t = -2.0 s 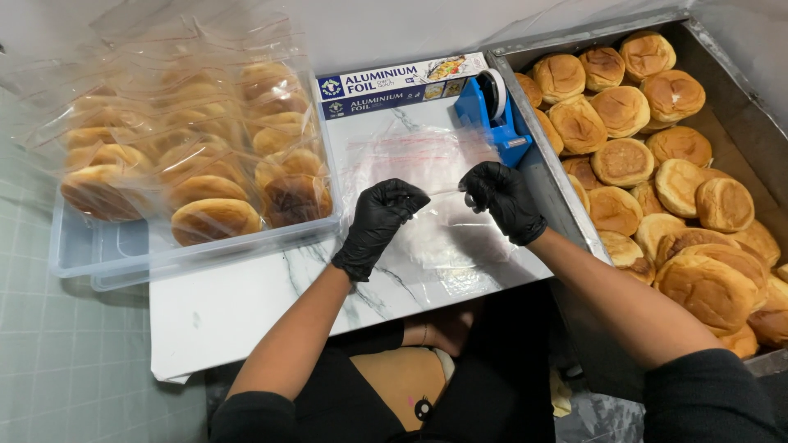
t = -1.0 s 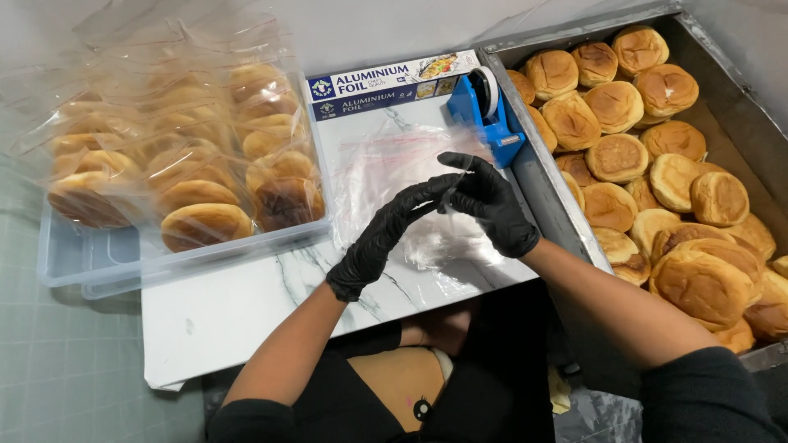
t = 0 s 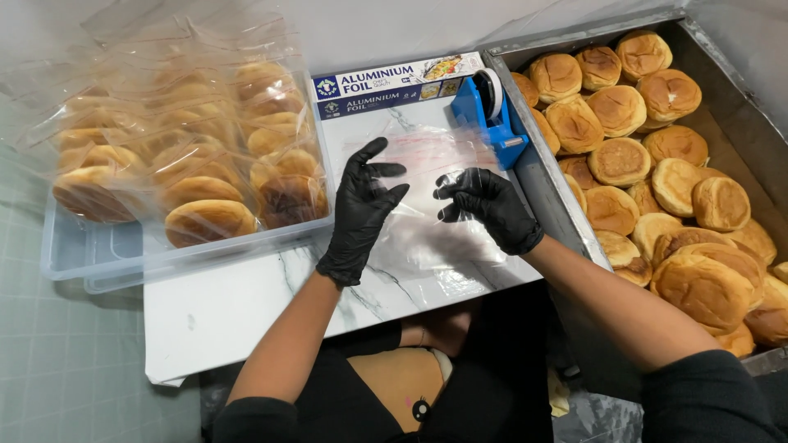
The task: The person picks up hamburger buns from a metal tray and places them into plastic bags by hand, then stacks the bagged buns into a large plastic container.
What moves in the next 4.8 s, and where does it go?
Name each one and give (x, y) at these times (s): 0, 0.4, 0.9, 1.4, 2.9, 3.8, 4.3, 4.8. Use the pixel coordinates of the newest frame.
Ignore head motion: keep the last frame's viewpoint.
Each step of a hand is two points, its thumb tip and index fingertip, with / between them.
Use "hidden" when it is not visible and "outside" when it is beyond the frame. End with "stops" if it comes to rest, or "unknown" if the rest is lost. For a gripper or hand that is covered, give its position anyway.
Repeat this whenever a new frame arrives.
clear plastic bag: (433, 234) (436, 236) (447, 244) (443, 233) (453, 225) (452, 223) (461, 227) (455, 230)
hamburger bun: (703, 289) (703, 289) (703, 289) (703, 289) (703, 289) (675, 192) (655, 199) (659, 154)
left hand: (407, 187)/(381, 142) (422, 204)/(417, 180) (417, 191)/(417, 201) (409, 191)/(404, 193) (406, 196)/(404, 196) (403, 195)/(403, 194) (409, 190)/(413, 196) (409, 188)/(413, 194)
right hand: (450, 196)/(448, 184) (452, 195)/(461, 190) (466, 182)/(468, 186) (463, 178)/(463, 174) (705, 192)/(735, 179) (688, 170)/(699, 172) (634, 204)/(673, 167) (651, 145)/(682, 130)

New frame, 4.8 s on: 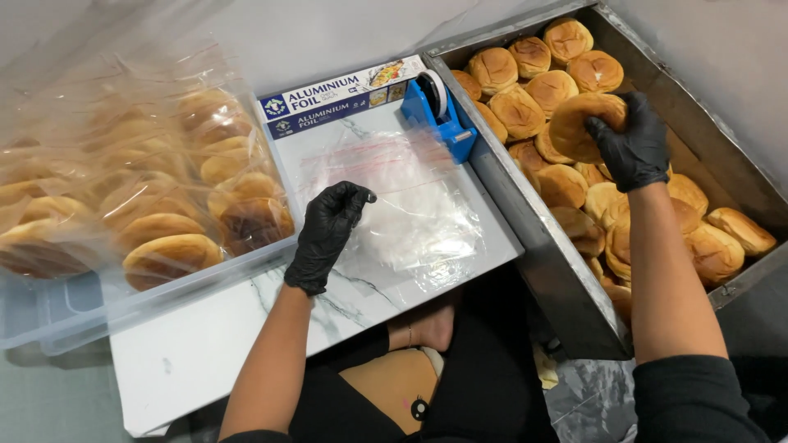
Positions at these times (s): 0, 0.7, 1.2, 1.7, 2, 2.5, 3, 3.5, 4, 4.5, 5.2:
clear plastic bag: (419, 224) (421, 244) (409, 236) (409, 233) (408, 235) (406, 231) (402, 224) (404, 223) (400, 220) (400, 227) (400, 197)
hamburger bun: (585, 126) (394, 166) (386, 165) (377, 165) (380, 160) (379, 154) (386, 162) (389, 153) (379, 172) (386, 208) (391, 174)
left hand: (368, 190)/(373, 196) (383, 195)/(384, 205) (373, 190)/(373, 194) (364, 189)/(363, 194) (365, 191)/(367, 198) (361, 186)/(368, 195) (353, 185)/(359, 197) (360, 187)/(363, 200) (350, 185)/(358, 198) (358, 189)/(358, 195) (345, 180)/(318, 151)
right hand: (583, 120)/(608, 102) (402, 153)/(404, 119) (403, 158)/(393, 126) (393, 202)/(384, 131) (396, 187)/(394, 127) (397, 180)/(397, 122) (405, 165)/(396, 131) (403, 165)/(400, 142) (395, 185)/(392, 163) (393, 196)/(387, 187) (396, 167)/(397, 135)

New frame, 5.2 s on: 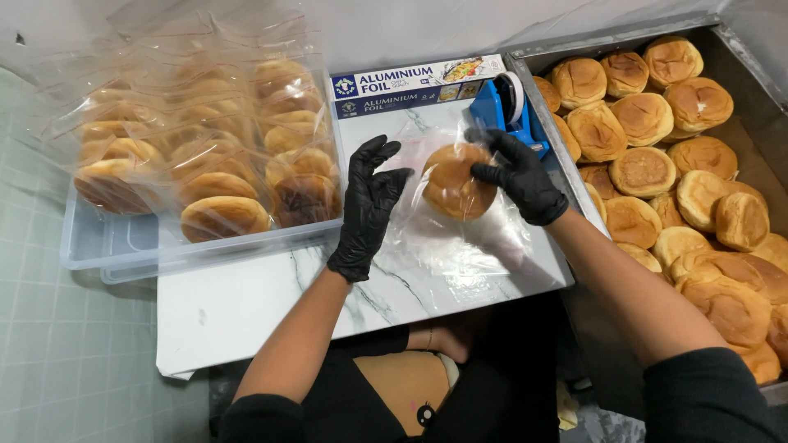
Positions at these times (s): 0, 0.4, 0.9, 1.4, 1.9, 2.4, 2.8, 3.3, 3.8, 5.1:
clear plastic bag: (456, 203) (453, 184) (454, 177) (454, 173) (447, 148) (437, 161) (443, 152) (443, 168) (473, 165) (450, 185)
hamburger bun: (459, 181) (457, 165) (445, 176) (446, 173) (452, 157) (434, 170) (442, 160) (433, 171) (450, 161) (426, 187)
left hand: (404, 176)/(383, 141) (417, 186)/(413, 162) (436, 195)/(421, 155) (435, 184)/(418, 143) (375, 177)/(408, 143) (454, 218)/(441, 211) (446, 216)/(442, 192) (455, 226)/(448, 211) (417, 181)/(415, 151) (421, 183)/(417, 162)
right hand: (458, 171)/(466, 137) (468, 156)/(481, 128) (503, 139)/(489, 143) (508, 126)/(480, 137) (465, 180)/(444, 166) (441, 192)/(444, 175) (459, 179)/(449, 163) (433, 193)/(450, 171) (471, 171)/(467, 155) (473, 162)/(469, 141)

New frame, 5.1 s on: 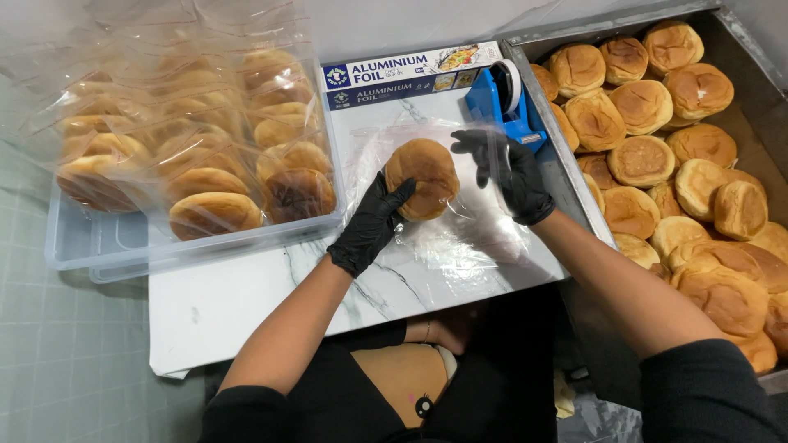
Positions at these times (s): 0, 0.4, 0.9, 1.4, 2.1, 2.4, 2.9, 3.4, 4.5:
clear plastic bag: (446, 176) (443, 177) (429, 143) (435, 143) (438, 162) (435, 166) (433, 168) (452, 161) (445, 163)
hamburger bun: (421, 178) (418, 181) (402, 164) (417, 167) (439, 181) (436, 186) (432, 187) (452, 179) (444, 183)
left hand: (416, 174)/(412, 152) (410, 175)/(407, 157) (402, 168)/(395, 147) (409, 165)/(399, 148) (417, 173)/(412, 148) (406, 165)/(406, 157) (394, 166)/(397, 167) (422, 184)/(414, 163) (436, 200)/(429, 177)
right hand: (468, 153)/(465, 130) (510, 125)/(490, 117) (530, 142)/(468, 130) (460, 156)/(453, 152) (478, 134)/(464, 140) (470, 137)/(457, 141) (467, 144)/(463, 144) (488, 120)/(479, 125) (498, 124)/(494, 124)

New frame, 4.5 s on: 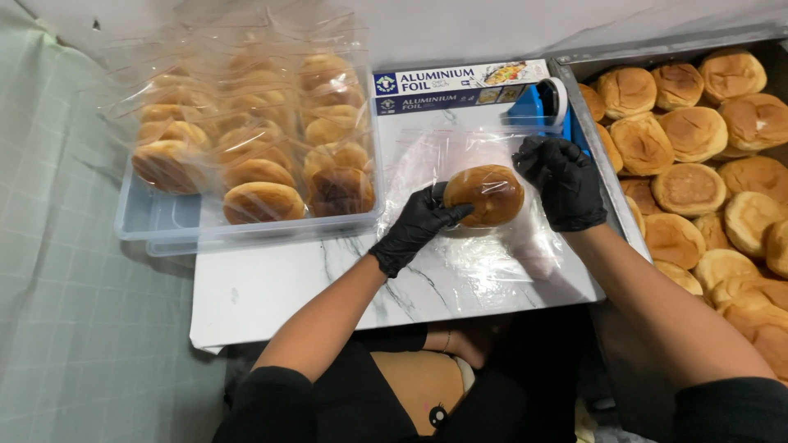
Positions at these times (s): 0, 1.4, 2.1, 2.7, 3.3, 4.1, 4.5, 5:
clear plastic bag: (486, 176) (456, 153) (497, 152) (496, 155) (477, 166) (472, 161) (469, 168) (410, 291)
hamburger bun: (484, 196) (461, 173) (490, 170) (491, 174) (476, 184) (465, 177) (469, 187) (410, 293)
left hand: (475, 211)/(470, 189) (453, 185)/(448, 169) (461, 195)/(456, 158) (440, 180)/(439, 178) (468, 198)/(462, 179) (458, 189)/(449, 168) (465, 193)/(455, 174) (390, 293)/(405, 260)
right hand: (543, 142)/(539, 142) (500, 180)/(503, 174) (487, 168)/(493, 155) (482, 176)/(490, 160) (488, 171)/(491, 168) (505, 167)/(508, 164) (504, 164)/(505, 163) (510, 178)/(494, 179)

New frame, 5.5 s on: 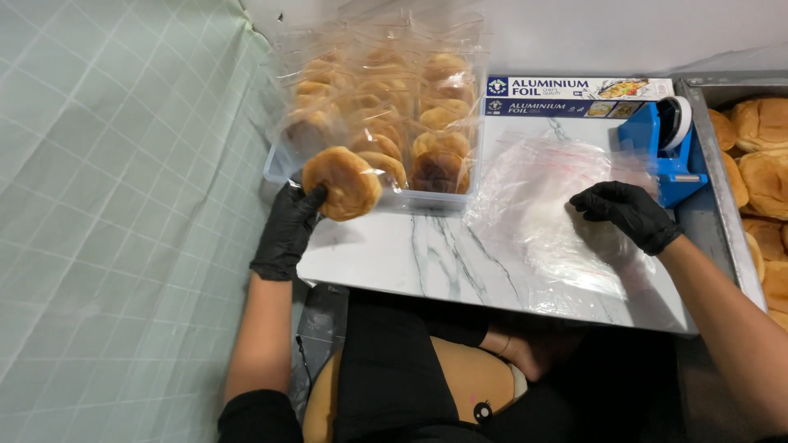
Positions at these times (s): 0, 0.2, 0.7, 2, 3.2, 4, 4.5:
clear plastic bag: (347, 175) (374, 165) (292, 132) (312, 136) (321, 132) stops
hamburger bun: (341, 183) (375, 185) (289, 145) (314, 148) (320, 143) stops
clear plastic bag: hidden hidden hidden (573, 224) (587, 217) (586, 192) (583, 209)
left hand: (325, 186)/(327, 164) (357, 187)/(354, 162) (278, 148)/(273, 135) (316, 142)/(313, 130) (538, 197)/(550, 172) (564, 195)/(551, 140) (553, 187)/(551, 172)
right hand: (586, 204)/(577, 199) (580, 205)/(572, 204) (574, 208)/(567, 206) (571, 204)/(568, 208) (575, 196)/(572, 198) (609, 174)/(606, 163) (608, 172)/(606, 167)

